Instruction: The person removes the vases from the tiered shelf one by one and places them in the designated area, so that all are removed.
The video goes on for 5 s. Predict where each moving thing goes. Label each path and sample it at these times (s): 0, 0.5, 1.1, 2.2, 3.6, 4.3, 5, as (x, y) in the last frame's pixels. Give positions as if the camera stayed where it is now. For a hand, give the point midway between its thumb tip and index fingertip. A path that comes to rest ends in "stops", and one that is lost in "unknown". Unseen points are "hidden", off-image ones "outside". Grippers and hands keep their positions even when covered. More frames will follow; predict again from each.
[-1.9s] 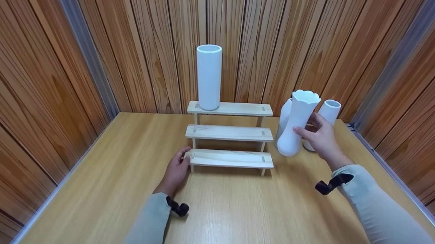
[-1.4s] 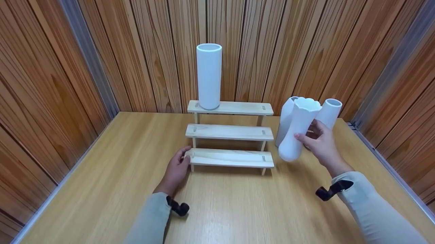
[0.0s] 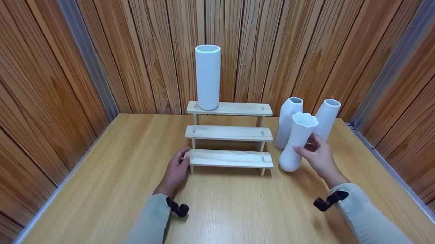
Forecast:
right hand: (304, 138) (303, 140) (304, 141) (310, 140) (280, 145) (258, 121) (239, 99)

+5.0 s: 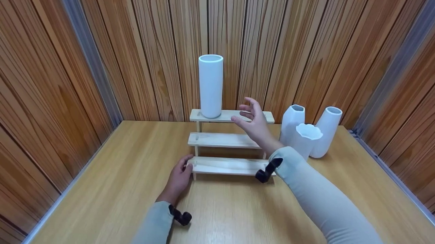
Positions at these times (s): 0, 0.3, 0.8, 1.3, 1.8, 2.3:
right hand: (242, 107) (235, 100) (226, 91) (222, 88) (218, 86) unknown

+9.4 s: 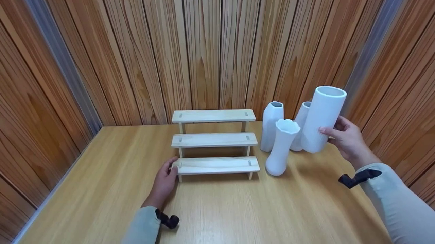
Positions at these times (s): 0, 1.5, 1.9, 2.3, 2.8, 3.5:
white cylindrical vase: (322, 120) (316, 141) (314, 143) (314, 146) (315, 147) hidden
right hand: (328, 120) (322, 142) (323, 144) stops

